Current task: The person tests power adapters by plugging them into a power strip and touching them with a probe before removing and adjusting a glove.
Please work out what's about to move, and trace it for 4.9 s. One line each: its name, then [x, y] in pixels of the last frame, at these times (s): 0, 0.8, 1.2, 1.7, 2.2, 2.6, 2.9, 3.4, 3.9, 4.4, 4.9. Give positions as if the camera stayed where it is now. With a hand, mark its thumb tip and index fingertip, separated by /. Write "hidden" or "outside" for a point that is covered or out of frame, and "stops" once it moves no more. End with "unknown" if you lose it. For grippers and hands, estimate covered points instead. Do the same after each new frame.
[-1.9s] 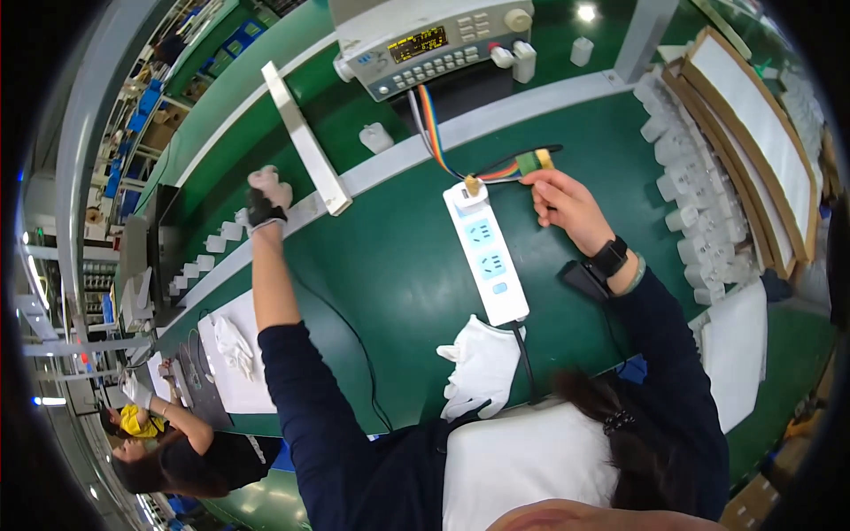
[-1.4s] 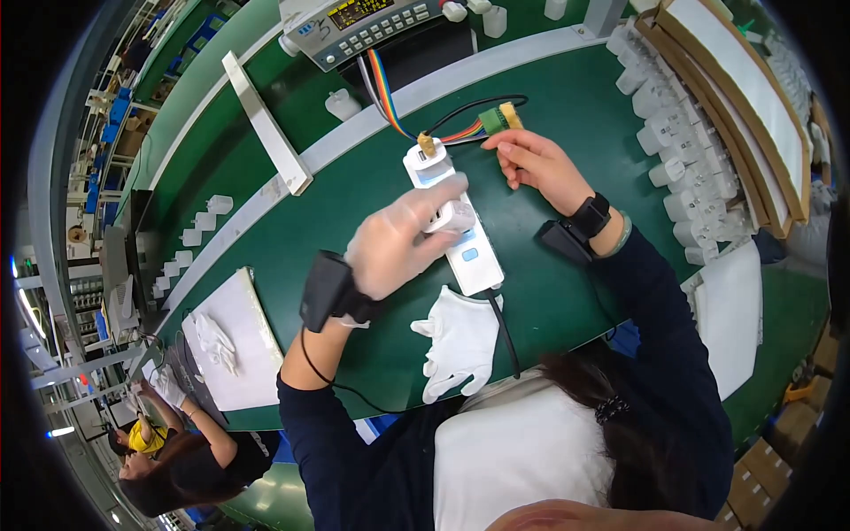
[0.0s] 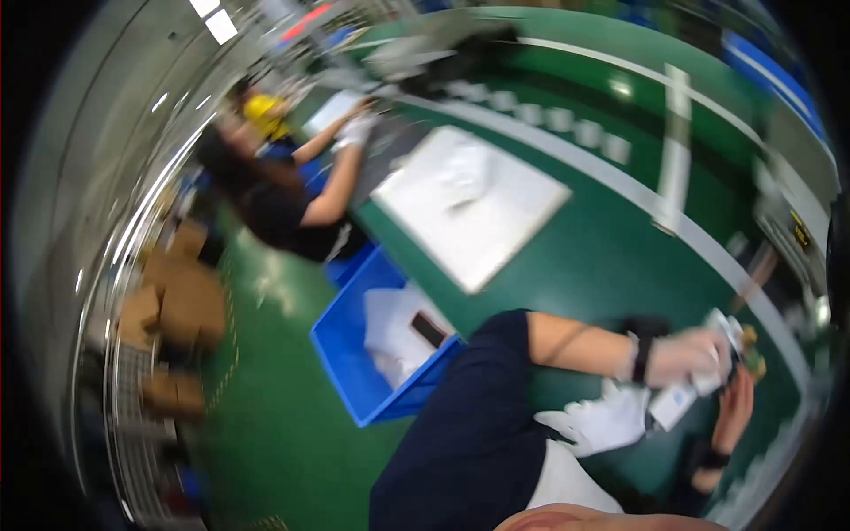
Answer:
white USB power adapter: [724, 328] [724, 328] [724, 328] [724, 328] [706, 318] [710, 324] [709, 323] [704, 201] [706, 218] stops
white USB power adapter: [711, 369] [726, 364] [708, 342] [696, 377] stops
white USB power adapter: [616, 149] [616, 149] [616, 149] [616, 149] [616, 149] [616, 149] [616, 149] [616, 149] [649, 177] [520, 186] [520, 188]
white USB power adapter: [588, 134] [588, 134] [588, 134] [588, 134] [588, 134] [588, 134] [588, 134] [588, 134] [640, 155] [506, 169] [513, 173]
white USB power adapter: [559, 121] [559, 121] [559, 121] [559, 121] [559, 121] [559, 121] [559, 121] [559, 121] [559, 121] [559, 121] [618, 140]
yellow-tipped test probe with black cable: [745, 330] [745, 330] [745, 330] [745, 330] [745, 328] [756, 364] [718, 378] [711, 378] stops
left hand: [713, 373]/[721, 365] [723, 385]/[743, 348] [690, 359]/[714, 326] [672, 380]/[707, 371] [699, 335]/[713, 310] [702, 339]/[721, 316] [702, 338]/[725, 315] [709, 207]/[719, 182] [645, 176]/[640, 163] [515, 189]/[513, 172] [618, 153]/[624, 143]
right hand: [742, 382]/[743, 366] [747, 381]/[746, 367] [729, 373]/[722, 363] [725, 370]/[718, 359] [732, 328]/[735, 312] [764, 367]/[756, 356] [710, 385]/[710, 376] [698, 380]/[702, 368] [710, 376]/[716, 350] [722, 368]/[715, 356] [716, 364]/[709, 355]

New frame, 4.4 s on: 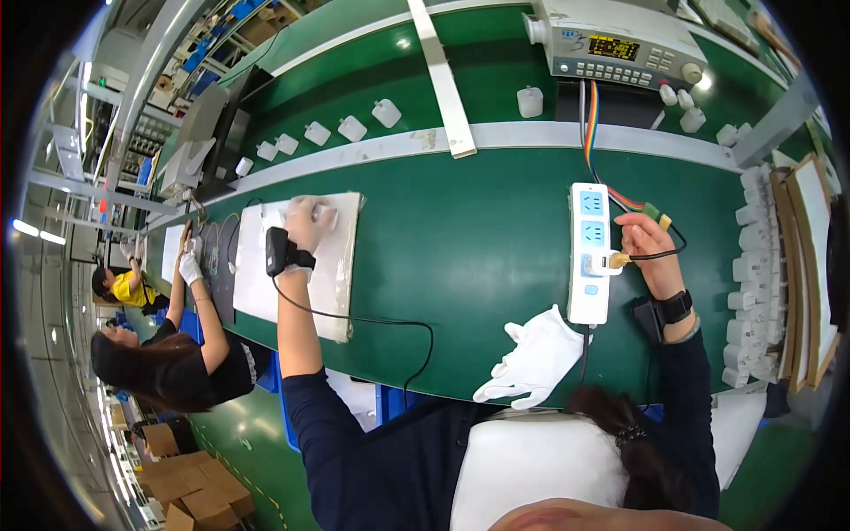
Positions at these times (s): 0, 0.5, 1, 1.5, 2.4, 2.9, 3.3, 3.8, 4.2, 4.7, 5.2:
white USB power adapter: [602, 263] [602, 263] [602, 263] [602, 263] [608, 263] [528, 104] [594, 115] [594, 115] [594, 115] [594, 115] hidden
white USB power adapter: [386, 113] [389, 103] [582, 173] [591, 195] [596, 197] [596, 197] [596, 197] [596, 197] [596, 197] [601, 198] [573, 144]
white USB power adapter: [352, 129] [352, 129] [352, 129] [352, 129] [352, 129] [352, 129] [385, 118] [605, 249] [609, 264] stops
yellow-tipped test probe with black cable: [618, 260] [618, 260] [618, 260] [618, 260] [610, 180] [611, 188] [611, 188] [611, 188] [611, 188] [626, 190] [621, 256]
left hand: [331, 215]/[321, 202] [403, 111]/[405, 98] [579, 189]/[579, 160] [589, 212]/[593, 179] [588, 276]/[606, 248] [504, 105]/[506, 77] [390, 124]/[391, 121] [578, 268]/[589, 235] [570, 245]/[577, 206] [591, 216]/[595, 185] [569, 164]/[559, 124]
right hand: [632, 227]/[617, 221] [622, 229]/[609, 226] [620, 226]/[606, 225] [634, 240]/[616, 226] [609, 190]/[603, 183] [643, 224]/[628, 209] [656, 217]/[637, 205] [653, 217]/[633, 205] [630, 227]/[619, 208] [632, 184]/[621, 181] [617, 263]/[609, 256]

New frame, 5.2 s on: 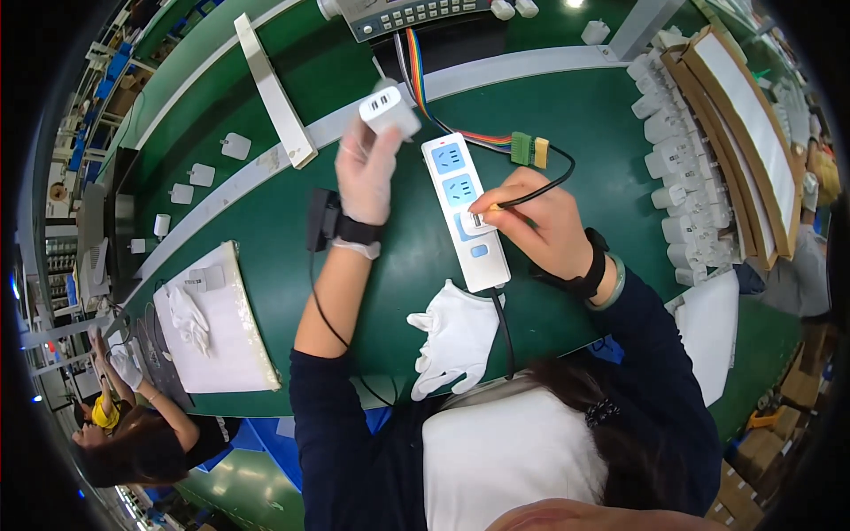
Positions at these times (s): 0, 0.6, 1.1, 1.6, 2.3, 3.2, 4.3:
white USB power adapter: [388, 112] [368, 72] [368, 72] [368, 72] [368, 72] hidden hidden
white USB power adapter: [477, 222] [477, 222] [477, 222] [477, 222] [480, 223] [358, 82] [358, 82]
white USB power adapter: [235, 146] [241, 123] [406, 132] [459, 150] stops
white USB power adapter: [201, 174] [201, 174] [201, 174] [201, 174] [201, 174] [248, 112] [485, 222]
yellow-tipped test probe with black cable: [490, 210] [493, 219] [493, 219] [493, 219] [471, 119] [489, 218] [489, 218]
left hand: [406, 130]/[384, 91] [268, 126]/[268, 122] [404, 141]/[398, 100] [462, 173]/[471, 124] [488, 242]/[496, 205] [280, 109]/[277, 112] [463, 238]/[481, 199]
right hand: [496, 215]/[483, 211] [512, 187]/[492, 174] [504, 174]/[485, 176] [508, 182]/[486, 179] [471, 133]/[461, 136] [554, 169]/[529, 167] [524, 182]/[506, 180]

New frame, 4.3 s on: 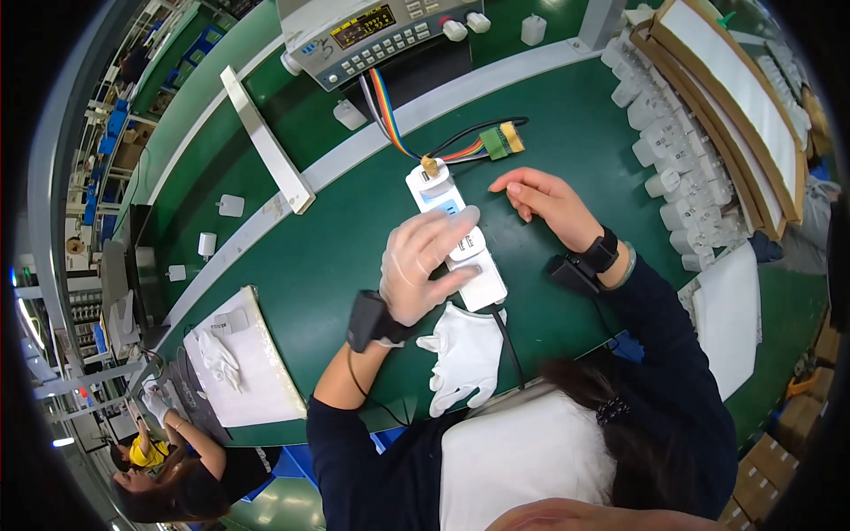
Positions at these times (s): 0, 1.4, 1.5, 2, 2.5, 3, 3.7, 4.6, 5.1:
white USB power adapter: [429, 177] [304, 149] [325, 128] [325, 128] [325, 128] [325, 128] [325, 128] hidden hidden
white USB power adapter: [465, 244] [466, 244] [466, 244] [466, 244] [466, 244] [462, 245] [469, 244] [330, 126] [330, 126]
white USB power adapter: [231, 206] [231, 206] [231, 206] [300, 164] [426, 175] stops
white USB power adapter: [207, 244] [207, 244] [207, 244] [207, 244] [207, 244] [207, 244] [207, 244] [243, 201] [345, 205]
yellow-tipped test probe with black cable: [429, 165] [429, 165] [429, 165] [429, 165] [429, 165] [467, 240] [443, 156] [431, 163] [431, 163]
left hand: [459, 258]/[467, 219] [306, 145]/[300, 115] [291, 148]/[289, 126] [320, 175]/[312, 152] [441, 193]/[435, 156] [460, 256]/[454, 212] [467, 261]/[475, 221] [260, 183]/[255, 178] [352, 217]/[346, 176]
right hand: [509, 195]/[493, 195] [498, 207]/[479, 182] [505, 192]/[486, 179] [503, 183]/[486, 185] [495, 190]/[481, 192] [475, 243]/[461, 230] [436, 170]/[435, 163] [509, 181]/[491, 165] [509, 174]/[491, 172]

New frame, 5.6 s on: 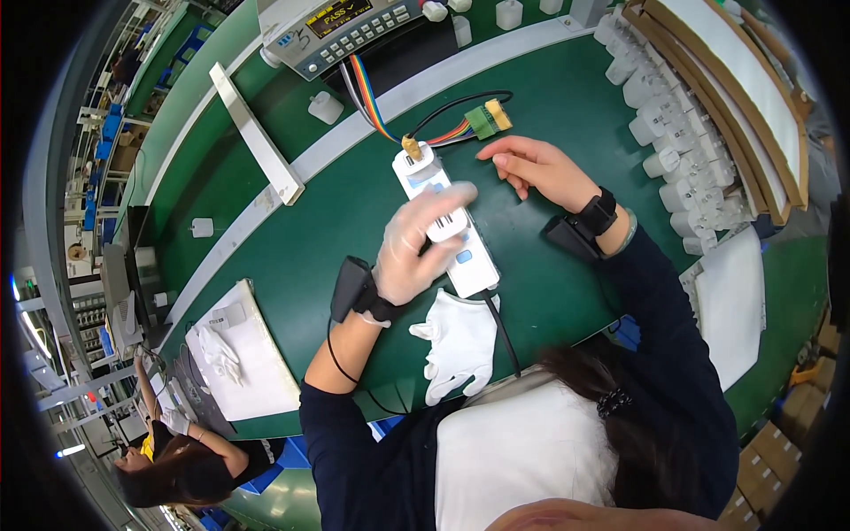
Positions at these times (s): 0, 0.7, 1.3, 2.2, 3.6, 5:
white USB power adapter: [234, 313] [234, 313] [234, 313] [237, 299] [416, 164] [416, 163]
white USB power adapter: [416, 162] [421, 162] [428, 154] [335, 106] [335, 106] hidden
yellow-tipped test probe with black cable: [412, 147] [410, 147] [453, 218] [452, 227] stops
left hand: [459, 242]/[460, 197] [431, 177]/[413, 143] [429, 176]/[415, 137] [246, 291]/[240, 274] [430, 171]/[419, 132] [422, 208]/[405, 162]
right hand: [498, 158]/[481, 158] [418, 148]/[411, 144] [465, 228]/[451, 217] [492, 169]/[477, 168] [477, 179]/[465, 180] [479, 221]/[460, 206]

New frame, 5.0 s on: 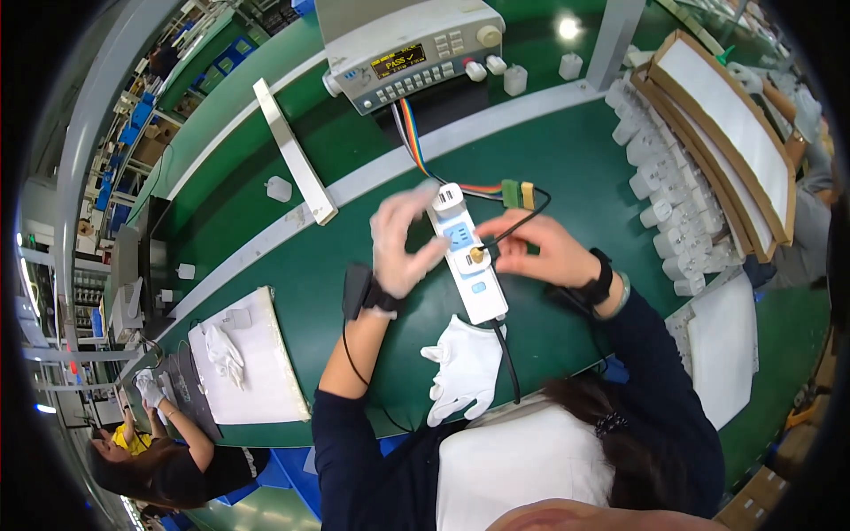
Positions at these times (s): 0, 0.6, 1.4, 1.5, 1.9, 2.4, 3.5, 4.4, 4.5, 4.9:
white USB power adapter: [448, 200] [448, 200] [448, 200] [448, 200] [448, 200] [448, 200] [397, 171] [358, 145] stops
white USB power adapter: [238, 319] [238, 319] [238, 319] [238, 319] [238, 319] [238, 319] [238, 319] [231, 326] [236, 308] [426, 178]
white USB power adapter: [471, 259] [478, 259] [370, 142] [370, 142] [370, 142] [370, 142] hidden hidden hidden hidden
white USB power adapter: [278, 189] [278, 189] [278, 189] [267, 171] [335, 178] [477, 257] [470, 258] stops
yellow-tipped test probe with black cable: [477, 254] [453, 175] [449, 186] [449, 186] [449, 186] [449, 186] [484, 246] [476, 253] stops
left hand: [447, 239]/[437, 196] [483, 273]/[486, 244] [322, 155]/[320, 129] [293, 166]/[288, 153] [335, 193]/[325, 171] [470, 277]/[472, 242] [413, 185]/[398, 157] [251, 304]/[247, 297] [260, 290]/[254, 276] [413, 201]/[411, 160]
right hand: [497, 254]/[482, 240] [458, 182]/[451, 180] [504, 204]/[490, 193] [502, 202]/[488, 194] [503, 199]/[489, 193] [500, 203]/[486, 196] [485, 254]/[477, 247] [505, 220]/[487, 211] [504, 220]/[488, 213] [496, 226]/[481, 221]

